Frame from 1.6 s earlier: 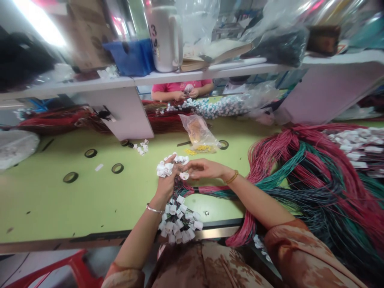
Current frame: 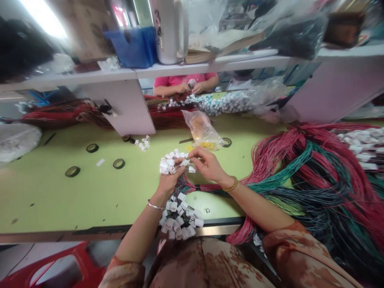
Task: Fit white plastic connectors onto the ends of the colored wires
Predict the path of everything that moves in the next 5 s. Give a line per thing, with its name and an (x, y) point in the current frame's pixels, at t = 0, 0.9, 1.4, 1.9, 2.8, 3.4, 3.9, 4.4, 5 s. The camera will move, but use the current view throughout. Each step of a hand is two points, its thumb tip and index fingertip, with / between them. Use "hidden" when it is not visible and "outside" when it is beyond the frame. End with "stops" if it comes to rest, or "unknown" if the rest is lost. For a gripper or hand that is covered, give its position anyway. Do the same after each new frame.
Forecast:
left hand: (186, 168)/(185, 160) (185, 167)/(183, 162) (181, 161)/(180, 162) (174, 159)/(178, 162) (181, 162)/(182, 164) (181, 162)/(182, 162) (180, 163)/(177, 163) (174, 160)/(175, 159) (179, 161)/(180, 154)
right hand: (191, 159)/(190, 160) (190, 166)/(182, 159) (201, 153)/(198, 154) (202, 150)/(201, 151) (187, 161)/(187, 162) (187, 164)/(184, 164) (181, 179)/(171, 169) (202, 151)/(200, 151) (195, 148)/(197, 148)

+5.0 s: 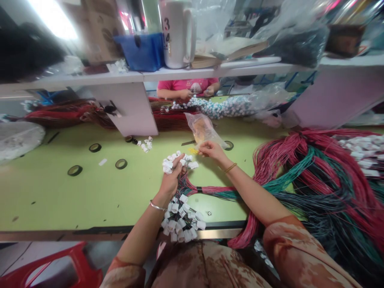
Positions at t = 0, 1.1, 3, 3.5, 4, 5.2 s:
left hand: (182, 163)/(183, 156) (188, 169)/(185, 162) unknown
right hand: (198, 150)/(200, 150) (189, 163)/(187, 163) (200, 152)/(200, 153) (203, 152)/(202, 152) (199, 151)/(200, 152) (191, 154)/(191, 154)

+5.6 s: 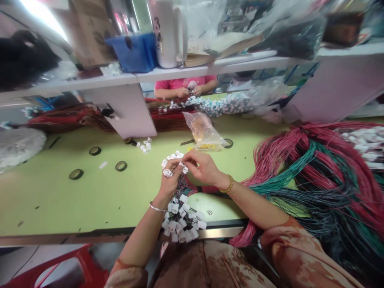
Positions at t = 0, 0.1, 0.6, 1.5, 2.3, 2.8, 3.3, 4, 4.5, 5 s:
small yellow plastic insert: hidden hidden hidden hidden hidden (191, 152) (188, 158) (186, 163) hidden hidden
left hand: (182, 166)/(182, 161) (182, 166)/(182, 162) (181, 166)/(182, 162) (179, 164)/(178, 163) (181, 162)/(176, 169) (168, 159)/(174, 168) (174, 159)/(181, 164) (174, 160)/(178, 167) (173, 159)/(178, 168) (177, 161)/(179, 169)
right hand: (186, 162)/(183, 164) (186, 162)/(184, 164) (184, 162)/(187, 160) (183, 172)/(173, 164) (197, 151)/(199, 154) (191, 152)/(192, 154) (187, 160)/(188, 159) (188, 163)/(186, 163) (185, 165)/(184, 165) (184, 168)/(181, 166)

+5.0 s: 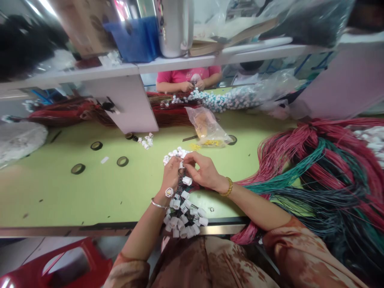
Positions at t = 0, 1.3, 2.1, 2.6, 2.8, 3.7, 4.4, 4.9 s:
left hand: (179, 157)/(181, 165) (176, 157)/(177, 168) (174, 156)/(173, 165) (189, 168)/(184, 160) (187, 169)/(185, 162) (183, 177)/(183, 177) (183, 183)/(183, 175) (187, 185)/(175, 170)

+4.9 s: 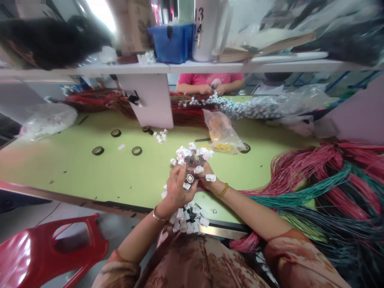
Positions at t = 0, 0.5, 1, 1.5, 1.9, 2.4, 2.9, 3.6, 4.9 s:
small yellow plastic insert: hidden hidden hidden hidden hidden hidden (209, 146) (203, 160) hidden
left hand: (194, 181)/(187, 164) (194, 191)/(203, 187) (194, 205)/(201, 206) unknown
right hand: (185, 170)/(187, 163) (187, 168)/(189, 164) (195, 163)/(196, 161) (187, 166)/(187, 167) (193, 178)/(187, 170) (207, 152)/(208, 153) (208, 145)/(210, 147) (205, 159)/(204, 160) (204, 163)/(202, 164)

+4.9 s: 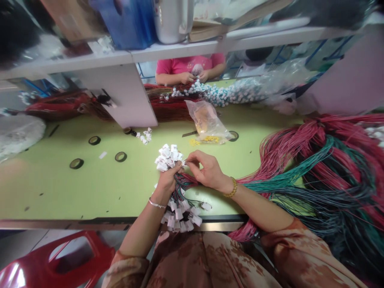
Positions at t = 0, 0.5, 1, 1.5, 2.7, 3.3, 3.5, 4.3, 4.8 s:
right hand: (191, 163)/(189, 165) (187, 160)/(193, 159) (188, 160)/(190, 161) (181, 167)/(176, 166) (193, 146)/(192, 147) (193, 139)/(195, 141) (192, 139)/(194, 136) (190, 158)/(185, 160) (188, 161)/(185, 162)

